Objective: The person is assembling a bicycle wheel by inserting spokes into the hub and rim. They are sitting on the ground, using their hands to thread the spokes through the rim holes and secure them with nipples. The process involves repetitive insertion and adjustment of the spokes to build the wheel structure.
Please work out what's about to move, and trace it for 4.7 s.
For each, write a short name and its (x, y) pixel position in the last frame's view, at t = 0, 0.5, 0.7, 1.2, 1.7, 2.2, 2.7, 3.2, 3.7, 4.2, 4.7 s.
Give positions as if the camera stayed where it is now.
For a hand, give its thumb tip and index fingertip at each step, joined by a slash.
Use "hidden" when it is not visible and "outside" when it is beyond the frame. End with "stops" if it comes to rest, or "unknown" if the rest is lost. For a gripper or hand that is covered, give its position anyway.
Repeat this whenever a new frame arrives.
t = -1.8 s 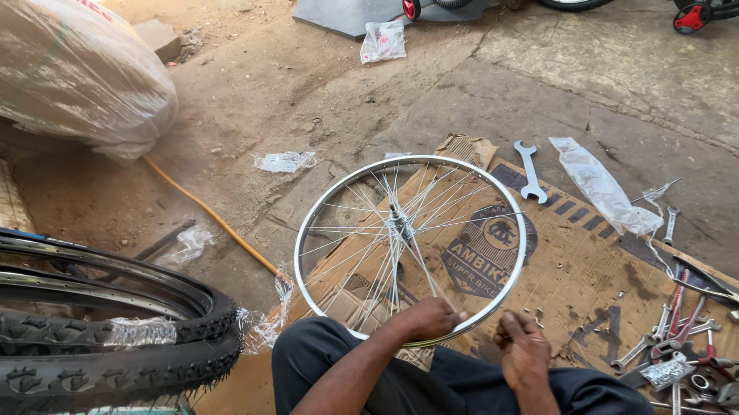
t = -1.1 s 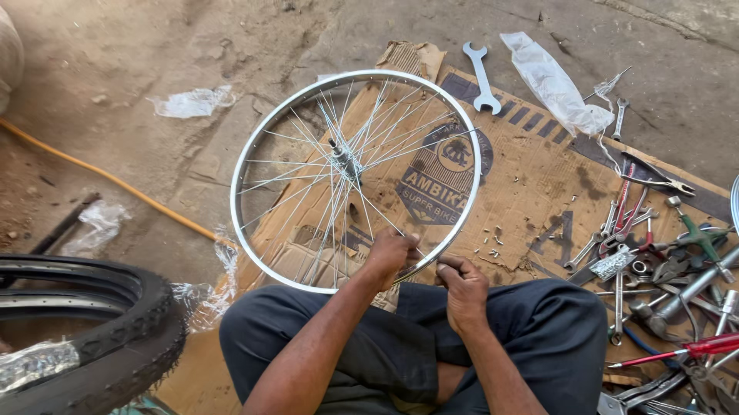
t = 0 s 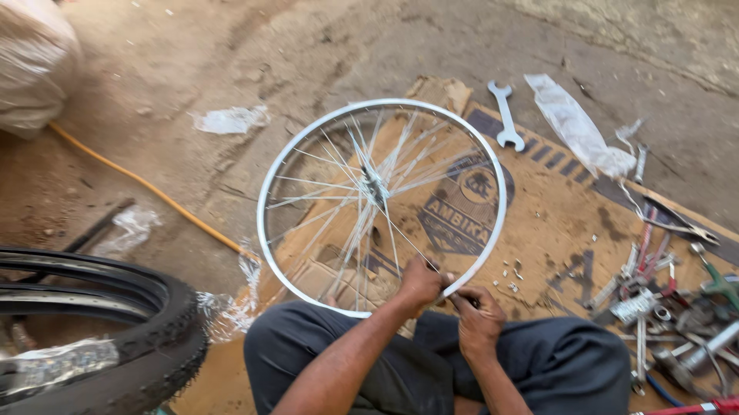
silver spoked bicycle wheel: (381, 205) (382, 206) (382, 208) (380, 209) (381, 211) (382, 211) (381, 211) (386, 213) (392, 222) (380, 225) (378, 222)
left hand: (452, 275)/(438, 269) (451, 274)/(439, 270) (450, 274)/(437, 269) (447, 276)/(438, 278) (451, 279)/(440, 292) (451, 280)/(445, 286) (451, 276)/(436, 288) (456, 290)/(450, 292) (445, 317)/(427, 318) (421, 266)/(402, 261) (412, 202)/(415, 212)
right hand: (455, 294)/(458, 291) (455, 289)/(458, 285) (455, 290)/(459, 286) (455, 289)/(464, 286) (451, 292)/(453, 289) (455, 293)/(455, 290) (529, 269)/(522, 267) (521, 269)/(520, 265) (513, 251)/(516, 247) (501, 262)/(504, 262) (499, 263)/(502, 264)

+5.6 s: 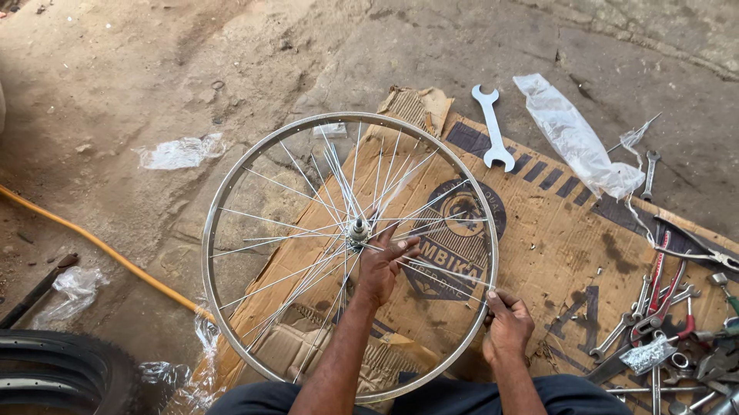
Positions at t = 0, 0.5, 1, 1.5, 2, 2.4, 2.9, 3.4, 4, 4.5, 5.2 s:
silver spoked bicycle wheel: (351, 251) (353, 249) (356, 250) (357, 248) (353, 250) (357, 247) (360, 244) (370, 234) (346, 249) stops
left hand: (402, 242)/(392, 220) (401, 248)/(406, 249) (388, 256)/(389, 254) (409, 274)/(392, 285) (402, 257)/(402, 247) (389, 282)/(379, 274) (377, 270)/(391, 275) (407, 341)/(399, 350) (424, 327)/(414, 321) (426, 328)/(416, 322) (426, 333)/(403, 325)
right hand: (491, 293)/(497, 293) (492, 292)/(496, 293) (494, 291)/(497, 293) (494, 291)/(498, 293) (490, 292)/(495, 292) (489, 289)/(493, 289) (490, 286)/(494, 285) (510, 274)/(513, 274) (437, 352)/(440, 345) (432, 356)/(437, 354) (433, 345)/(447, 337)

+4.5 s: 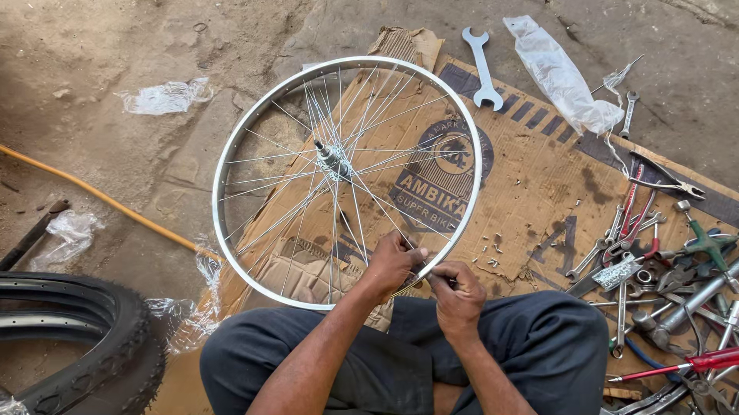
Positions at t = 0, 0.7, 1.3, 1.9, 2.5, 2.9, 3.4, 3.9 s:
silver spoked bicycle wheel: (345, 181) (345, 185) (348, 182) (351, 186) (357, 187) (355, 183) (359, 182) (361, 186)
left hand: (425, 250)/(416, 246) (425, 254)/(404, 248) (429, 258)/(425, 259) (431, 258)/(429, 258) (438, 255)/(425, 259) (432, 254)/(432, 260) (433, 252)/(417, 268) (401, 277)/(394, 273)
right hand: (431, 274)/(436, 271) (431, 268)/(443, 261) (435, 270)/(437, 265) (469, 254)/(468, 246) (496, 239)/(496, 235) (495, 236)/(496, 234) (482, 233)/(483, 230) (480, 237)/(480, 235)

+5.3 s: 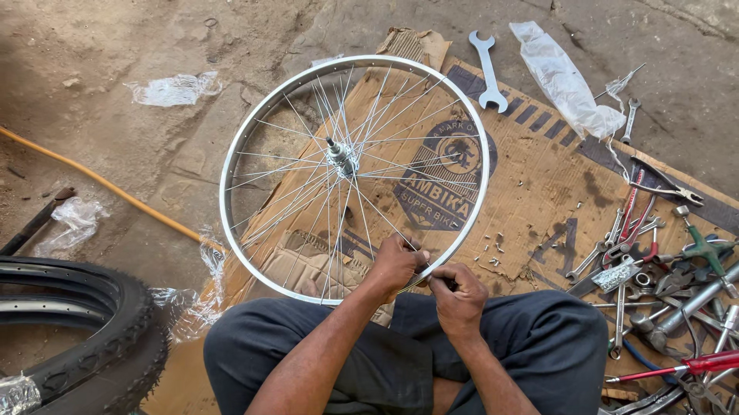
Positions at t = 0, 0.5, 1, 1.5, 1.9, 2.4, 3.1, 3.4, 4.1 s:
silver spoked bicycle wheel: (352, 178) (351, 181) (347, 180) (352, 178) (353, 180) (352, 178) (358, 182) (365, 182) (366, 185)
left hand: (426, 252)/(418, 246) (427, 252)/(419, 248) (425, 254)/(414, 242) (429, 256)/(430, 262) (432, 257)/(423, 258) (430, 269)/(425, 270) (426, 280)/(423, 279) (426, 282)/(421, 279) (408, 198)/(392, 207)
right hand: (433, 274)/(435, 273) (433, 274)/(437, 271) (433, 267)/(440, 265) (435, 271)/(441, 270) (434, 272)/(441, 272) (494, 252)/(492, 245) (505, 235)/(501, 233) (502, 235)/(504, 227) (496, 226)/(494, 226)

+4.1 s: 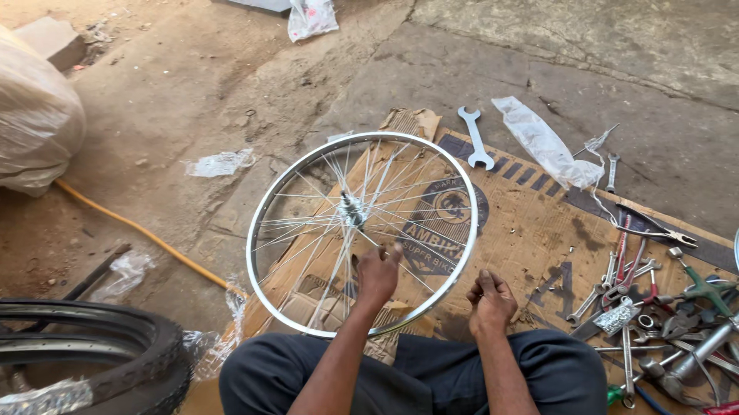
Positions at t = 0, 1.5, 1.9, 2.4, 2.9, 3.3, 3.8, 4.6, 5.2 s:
left hand: (398, 243)/(386, 252) (414, 300)/(413, 299) (424, 289)/(418, 280) (422, 286)/(416, 282) (423, 289)/(416, 283) (432, 287)/(421, 296) (430, 293)/(425, 296) (434, 287)/(418, 302) (438, 299)/(434, 303)
right hand: (484, 272)/(483, 272) (464, 281)/(462, 273) (436, 307)/(435, 303) (428, 308)/(432, 305) (430, 303)/(440, 299) (436, 309)/(439, 304) (438, 306)/(440, 302) (503, 280)/(502, 274) (503, 278)/(502, 274)

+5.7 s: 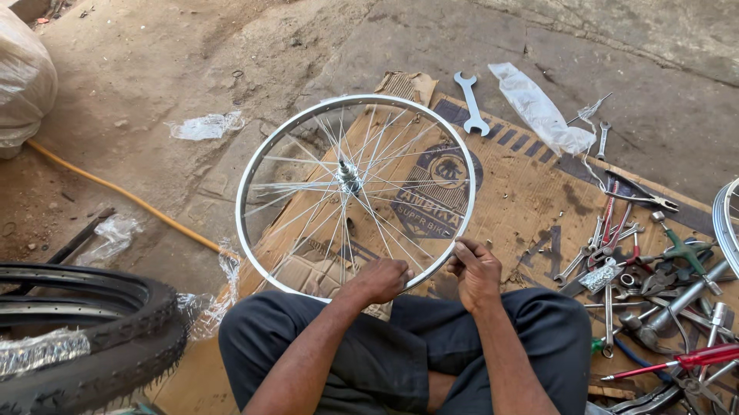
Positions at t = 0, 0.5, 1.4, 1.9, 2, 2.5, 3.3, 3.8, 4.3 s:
silver spoked bicycle wheel: (354, 198) (352, 191) (345, 188) (347, 188) (347, 188) (343, 187) (348, 178) (355, 179) (353, 186)
left hand: (409, 274)/(399, 279) (414, 257)/(409, 258) (412, 249)/(408, 245) (412, 249)/(406, 247) (412, 249)/(406, 247) (413, 251)/(392, 246) (421, 251)/(418, 257) stops
right hand: (459, 247)/(458, 241) (449, 256)/(449, 252) (458, 271)/(460, 261) (419, 268)/(420, 266) (419, 268)/(420, 265) (417, 266)/(429, 262) (397, 335)/(420, 337) (463, 265)/(469, 270) (429, 296)/(435, 295)

